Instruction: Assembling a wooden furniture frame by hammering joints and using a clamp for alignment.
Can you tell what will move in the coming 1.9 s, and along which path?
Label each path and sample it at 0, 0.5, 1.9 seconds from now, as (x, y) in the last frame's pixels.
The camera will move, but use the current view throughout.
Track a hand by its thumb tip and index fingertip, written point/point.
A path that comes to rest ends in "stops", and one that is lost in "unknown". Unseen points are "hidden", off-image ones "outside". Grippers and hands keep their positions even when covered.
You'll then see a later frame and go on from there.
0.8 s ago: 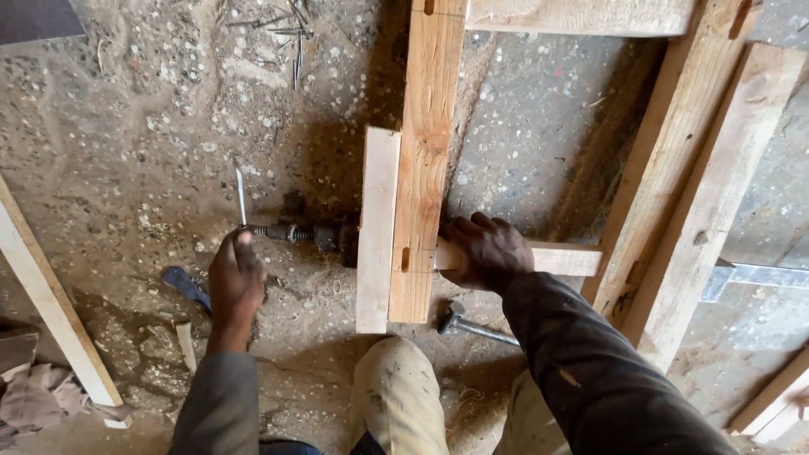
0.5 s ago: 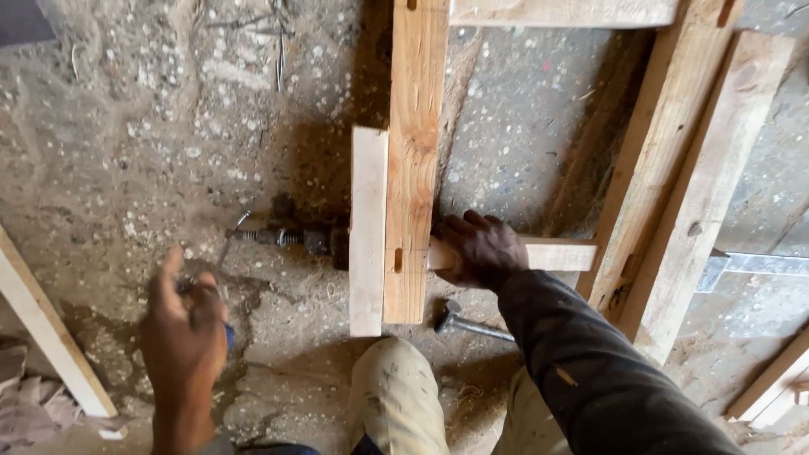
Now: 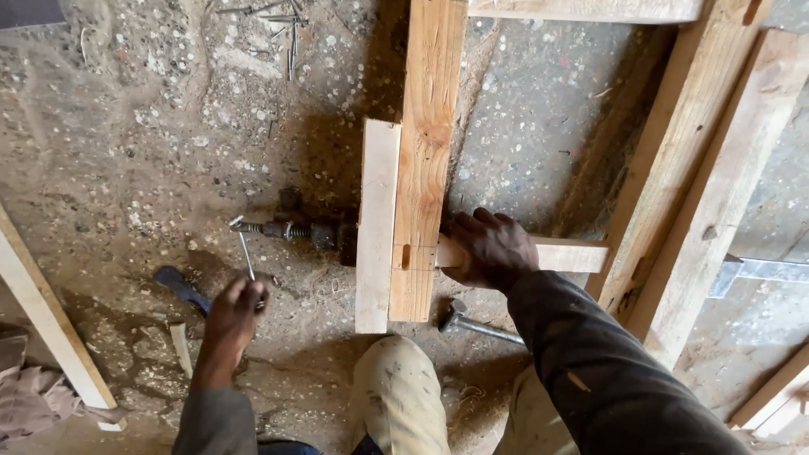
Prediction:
metal clamp screw handle: (247, 257) (245, 177) (265, 350)
left hand: (248, 275)/(268, 283) (238, 225)/(231, 212) outside
right hand: (444, 260)/(449, 233) (443, 259)/(445, 230) (457, 346)/(463, 285)

